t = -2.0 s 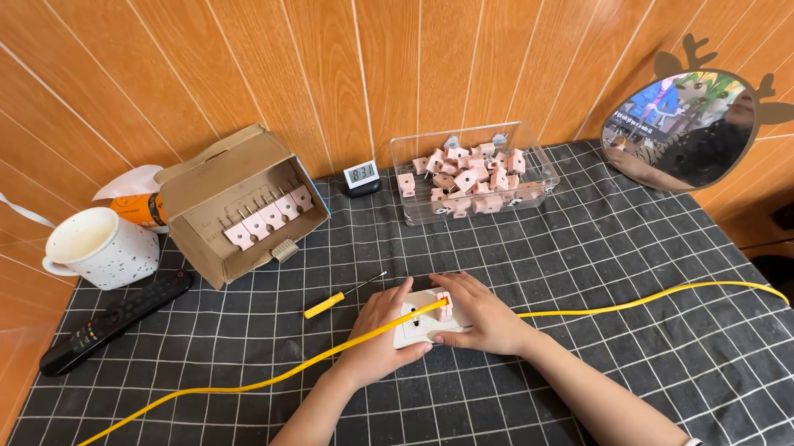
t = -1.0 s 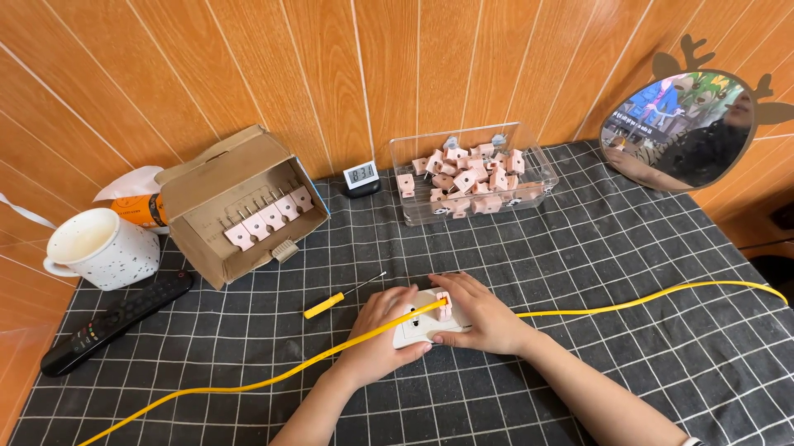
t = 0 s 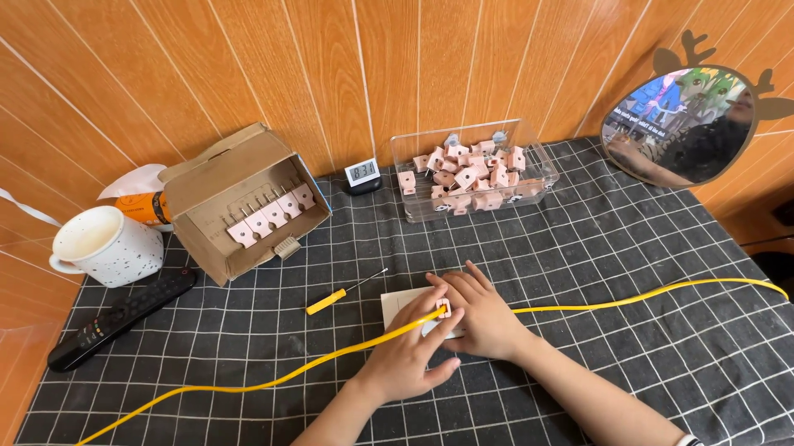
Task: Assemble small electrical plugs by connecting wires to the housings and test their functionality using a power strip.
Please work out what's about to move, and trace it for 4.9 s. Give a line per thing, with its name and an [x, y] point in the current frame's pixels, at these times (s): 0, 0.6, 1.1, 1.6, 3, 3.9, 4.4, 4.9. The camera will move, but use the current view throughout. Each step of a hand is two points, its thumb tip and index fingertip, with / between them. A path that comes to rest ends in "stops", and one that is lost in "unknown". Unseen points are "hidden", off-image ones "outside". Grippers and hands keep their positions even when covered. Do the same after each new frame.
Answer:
white power strip: [419, 312] [508, 254] [559, 247] stops
pink plug housing: [443, 308] [412, 283] [415, 268] [451, 282] [447, 288] stops
yellow cable: [267, 384] [234, 354] [238, 367] [248, 367] [249, 385] stops
yellow-handled screwdriver: [342, 292] [342, 292] [342, 292] [342, 292] [385, 298] [382, 299] [385, 301] [390, 302]
left hand: [460, 360]/[464, 311] [421, 319]/[390, 274] [423, 333]/[405, 277] [443, 365]/[457, 338] [384, 304]/[386, 293] [378, 302]/[384, 293] [376, 308]/[389, 300] [377, 315]/[399, 307]
right hand: [437, 334]/[428, 279] [492, 273]/[530, 234] [467, 275]/[477, 259] [456, 285]/[439, 278] [454, 287]/[438, 274] [456, 289]/[439, 277] [458, 289]/[439, 279] [447, 292]/[445, 282]

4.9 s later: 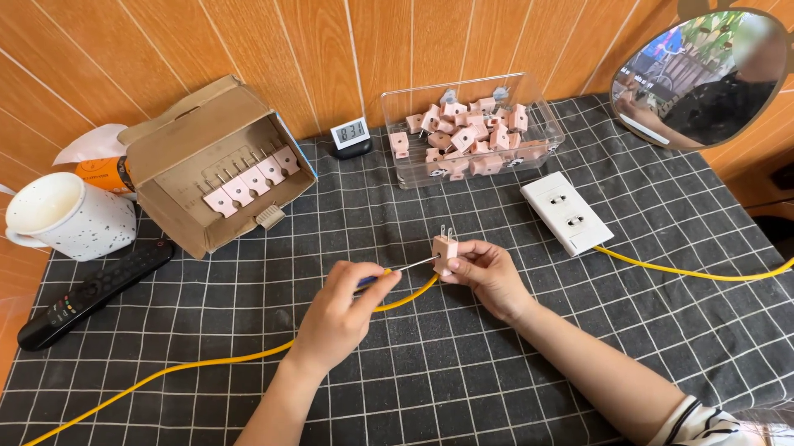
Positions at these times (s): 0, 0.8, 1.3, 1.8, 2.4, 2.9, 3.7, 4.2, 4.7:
left hand: [372, 285]/[395, 277] [385, 277]/[381, 251] [371, 273]/[383, 265] [369, 263]/[375, 269] [374, 273]/[381, 268] [388, 279]/[383, 254] [366, 261]/[372, 257] [392, 276]/[389, 251] [390, 276]/[385, 253]

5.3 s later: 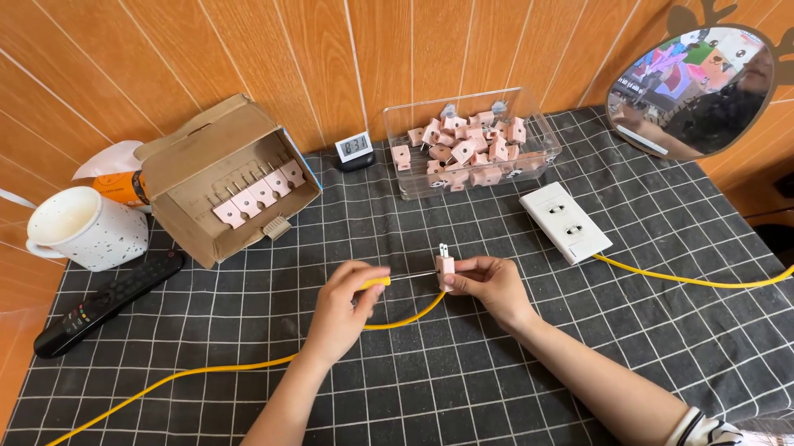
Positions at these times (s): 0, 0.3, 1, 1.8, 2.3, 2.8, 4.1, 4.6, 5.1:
pink plug housing: [445, 271] [446, 271] [444, 272] [445, 271] [443, 274] [442, 273] [506, 226] [475, 248] [485, 247]
yellow-handled screwdriver: [386, 280] [390, 284] [387, 279] [382, 288] [381, 290] [380, 290] [423, 329] stops
left hand: [379, 285]/[389, 270] [390, 288]/[389, 264] [380, 281]/[389, 273] [388, 287]/[384, 272] [371, 277]/[376, 290] [369, 272]/[374, 301] [412, 333]/[417, 321] stops
right hand: [441, 278]/[448, 267] [444, 276]/[449, 266] [440, 279]/[447, 268] [439, 278]/[446, 265] [438, 283]/[444, 268] [437, 283]/[443, 267] [509, 220]/[502, 220] [473, 258]/[477, 234] [457, 262]/[451, 259]

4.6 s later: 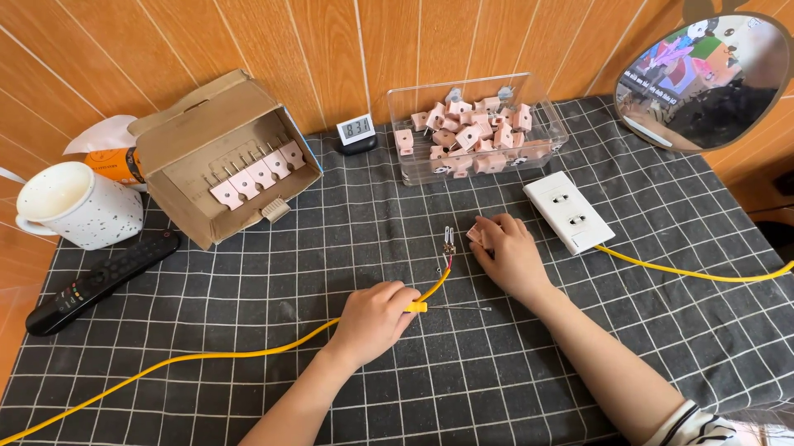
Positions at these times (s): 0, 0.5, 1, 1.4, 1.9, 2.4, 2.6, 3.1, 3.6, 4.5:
yellow-handled screwdriver: [422, 307] [424, 310] [394, 269] [395, 271] [394, 280] [394, 276] [392, 272] [414, 310] [418, 314] [389, 274]
metal plug prongs: [448, 240] [453, 247] [456, 248] [457, 251] [458, 251] [456, 252] [456, 254] [451, 253] [454, 257] [452, 269]
left hand: [412, 311]/[418, 300] [412, 313]/[420, 302] [392, 277]/[397, 264] [387, 278]/[396, 268] [384, 274]/[394, 274] [401, 283]/[396, 259] [389, 271]/[396, 262] [415, 316]/[414, 307] [414, 320]/[416, 309] [386, 279]/[391, 270]
right hand: [475, 246]/[480, 222] [460, 250]/[453, 246] [466, 250]/[462, 245] [466, 250]/[461, 247] [461, 252]/[460, 249] [460, 252]/[459, 248] [458, 253]/[457, 249] [461, 248]/[458, 246] [460, 247]/[454, 247] [459, 254]/[452, 255]

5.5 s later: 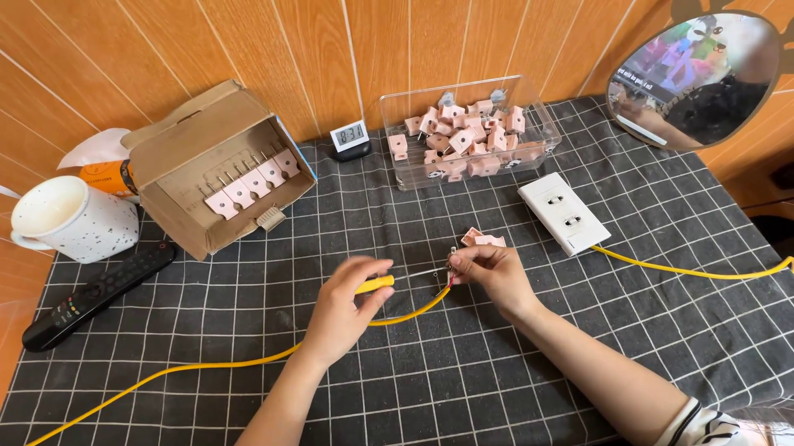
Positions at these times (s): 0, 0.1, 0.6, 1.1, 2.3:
yellow cable: [242, 363] [242, 363] [242, 364] [241, 354] [213, 316]
yellow-handled screwdriver: [388, 280] [387, 279] [387, 301] [401, 314] [402, 327]
metal plug prongs: [452, 263] [452, 263] [450, 263] [445, 269] [430, 311]
left hand: [389, 287]/[392, 262] [382, 285]/[391, 264] [400, 303]/[393, 294] [402, 311]/[397, 307] [395, 312]/[416, 308]
right hand: [450, 258]/[448, 255] [450, 259]/[447, 256] [452, 255]/[447, 254] [454, 256]/[453, 259] [432, 300]/[422, 294]

